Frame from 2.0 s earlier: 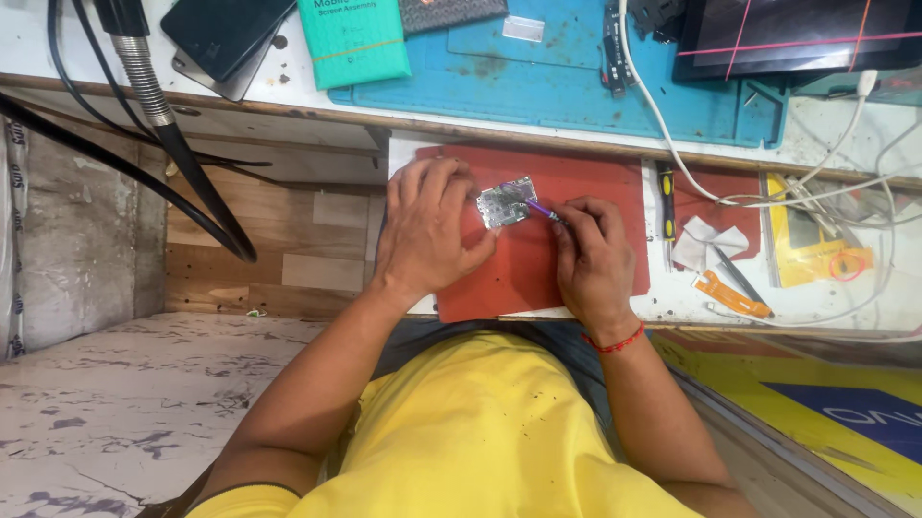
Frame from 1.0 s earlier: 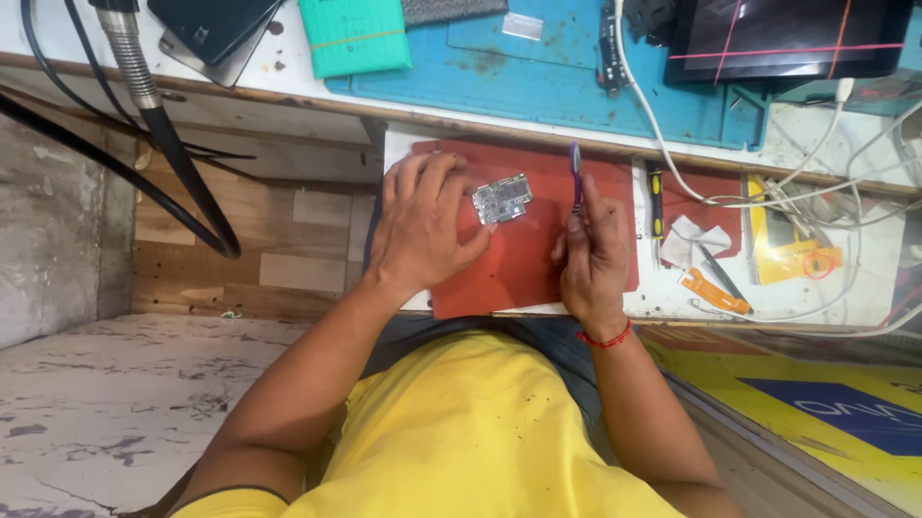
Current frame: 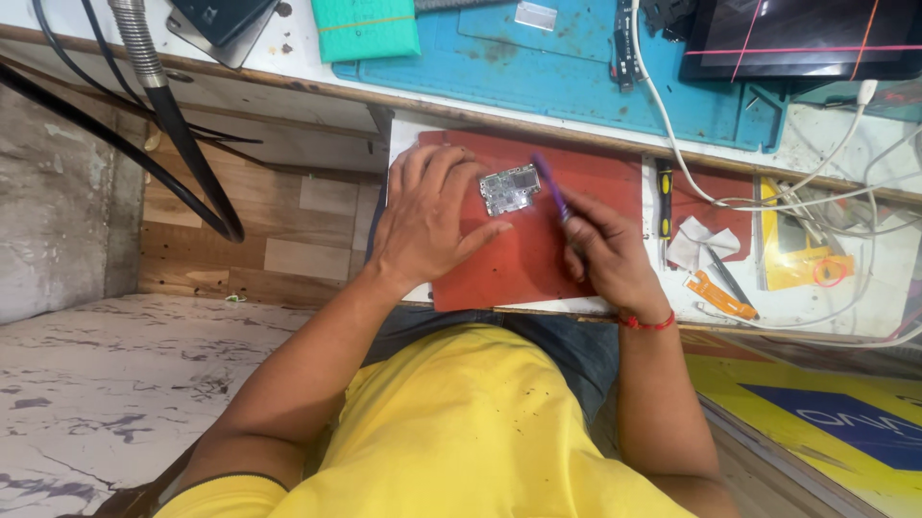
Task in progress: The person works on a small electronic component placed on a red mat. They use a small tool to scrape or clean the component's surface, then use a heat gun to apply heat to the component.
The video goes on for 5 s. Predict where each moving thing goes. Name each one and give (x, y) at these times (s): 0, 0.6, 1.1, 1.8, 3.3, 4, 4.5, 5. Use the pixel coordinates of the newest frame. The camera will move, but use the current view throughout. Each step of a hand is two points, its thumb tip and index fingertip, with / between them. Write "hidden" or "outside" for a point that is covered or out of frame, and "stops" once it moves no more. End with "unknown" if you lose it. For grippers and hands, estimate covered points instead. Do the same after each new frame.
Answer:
purple toothbrush: (559, 203) (525, 238) (528, 237) (544, 210) (530, 216) (545, 217) (577, 187) (531, 210)
left hand: (505, 229)/(479, 165) (503, 241)/(491, 216) (503, 236)/(510, 212) (501, 223)/(482, 162) (494, 222)/(476, 174) stops
right hand: (568, 223)/(554, 191) (542, 256)/(519, 232) (542, 254)/(521, 230) (563, 242)/(535, 193) (541, 248)/(522, 206) (551, 243)/(543, 206) (571, 220)/(572, 180) (556, 244)/(527, 196)

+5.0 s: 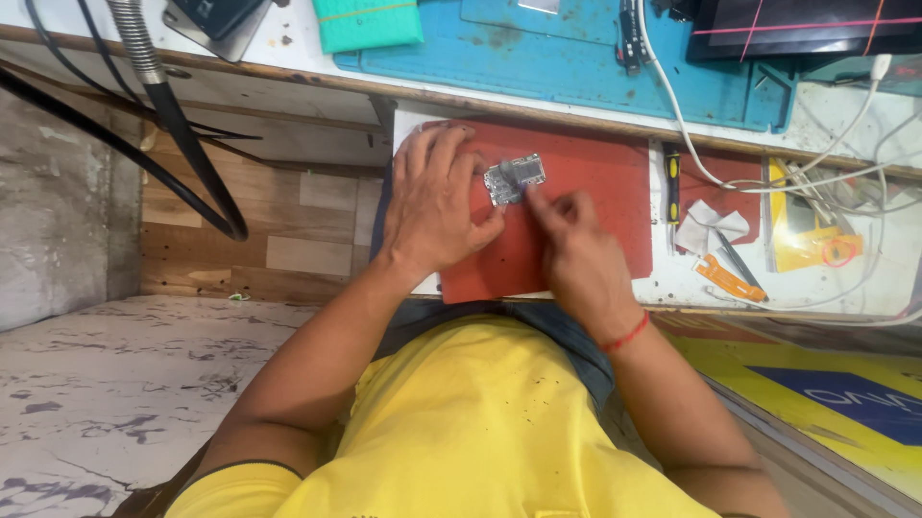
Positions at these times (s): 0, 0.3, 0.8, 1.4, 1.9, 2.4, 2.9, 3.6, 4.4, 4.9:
purple toothbrush: (534, 203) (520, 181) (554, 177) (540, 199) (541, 188) (539, 189) (547, 171) (527, 209) (609, 223) (559, 175)
right hand: (560, 237)/(530, 189) (547, 228)/(519, 187) (571, 231)/(550, 181) (572, 246)/(541, 187) (567, 241)/(539, 188) (571, 238)/(533, 187) (570, 228)/(546, 173) (559, 240)/(524, 197) (590, 234)/(575, 187) (574, 222)/(553, 174)

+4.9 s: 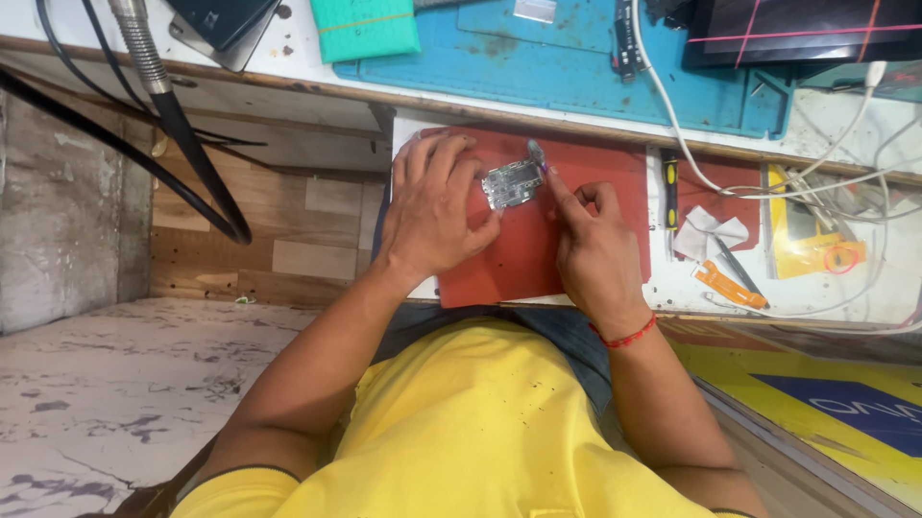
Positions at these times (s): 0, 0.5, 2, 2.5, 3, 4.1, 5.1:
purple toothbrush: (553, 178) (544, 197) (540, 193) (544, 188) (516, 201) (551, 193) (526, 208)
right hand: (569, 226)/(547, 177) (571, 233)/(541, 186) (565, 234)/(537, 191) (568, 230)/(540, 185) (548, 245)/(513, 198) (568, 231)/(547, 192) (559, 248)/(528, 207)

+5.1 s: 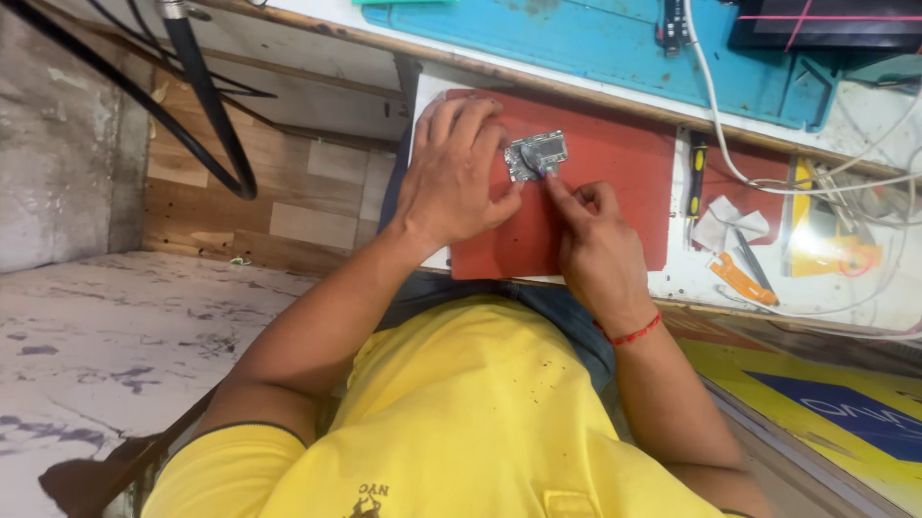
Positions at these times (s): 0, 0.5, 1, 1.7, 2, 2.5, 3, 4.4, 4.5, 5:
purple toothbrush: (552, 181) (554, 181) (570, 160) (561, 165) (562, 159) (584, 156) (574, 158) (540, 185) (552, 185) (558, 181)
right hand: (581, 225)/(554, 180) (577, 217)/(546, 167) (596, 218)/(569, 164) (588, 227)/(561, 170) (587, 224)/(559, 169) (603, 207)/(581, 156) (599, 216)/(575, 161) (565, 228)/(539, 181) (572, 227)/(552, 180) (567, 212)/(560, 175)

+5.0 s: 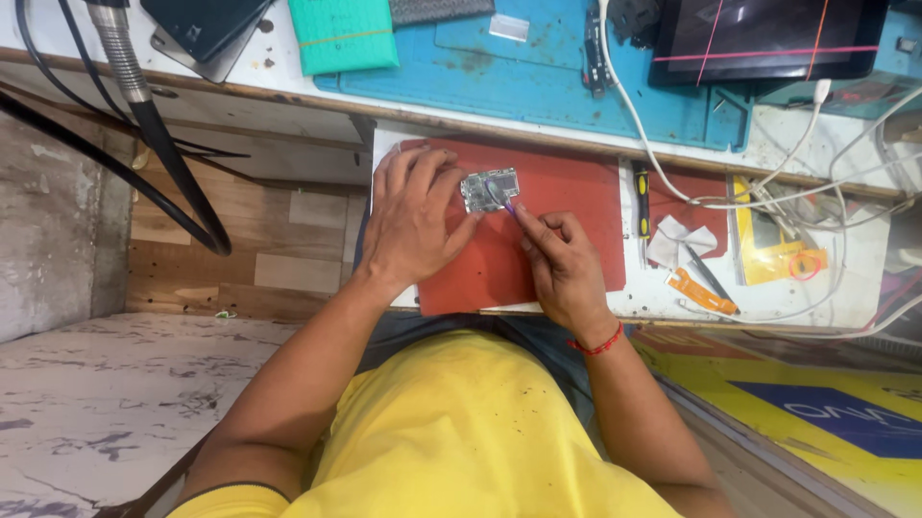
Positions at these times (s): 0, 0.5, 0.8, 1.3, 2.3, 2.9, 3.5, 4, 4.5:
purple toothbrush: (516, 214) (522, 213) (528, 200) (536, 202) (528, 199) (523, 200) (507, 220) (501, 216) (511, 226)
right hand: (529, 241)/(516, 208) (532, 239)/(518, 205) (530, 232)/(523, 197) (542, 229)/(537, 188) (537, 230)/(528, 195) (536, 238)/(520, 197) (529, 260)/(504, 214) (523, 257)/(498, 216) (519, 255)/(510, 219)

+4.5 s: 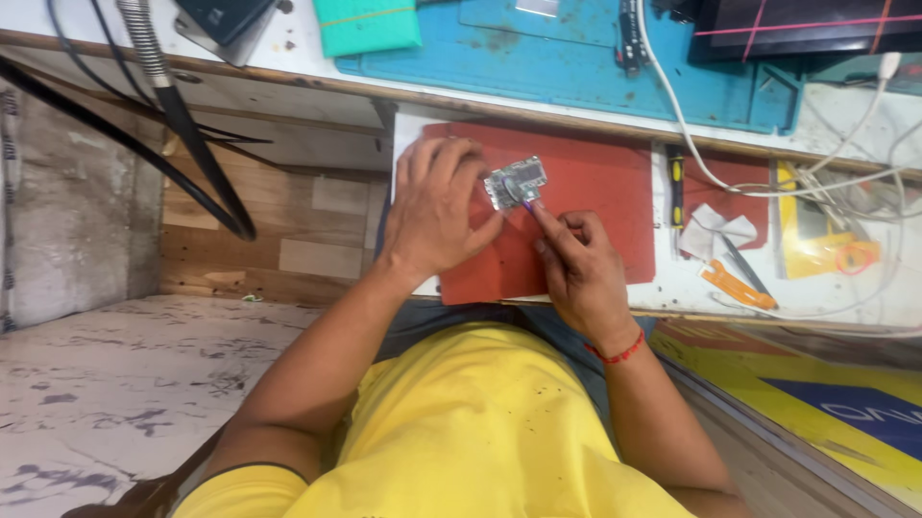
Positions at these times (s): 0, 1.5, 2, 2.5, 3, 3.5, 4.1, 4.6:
purple toothbrush: (536, 213) (560, 187) (547, 208) (549, 213) (553, 189) (555, 194) (536, 219) (532, 220)
right hand: (543, 244)/(536, 207) (577, 233)/(557, 186) (573, 248)/(548, 198) (571, 243)/(545, 197) (572, 247)/(551, 203) (571, 232)/(552, 185) (565, 251)/(530, 207) (558, 244)/(520, 202)

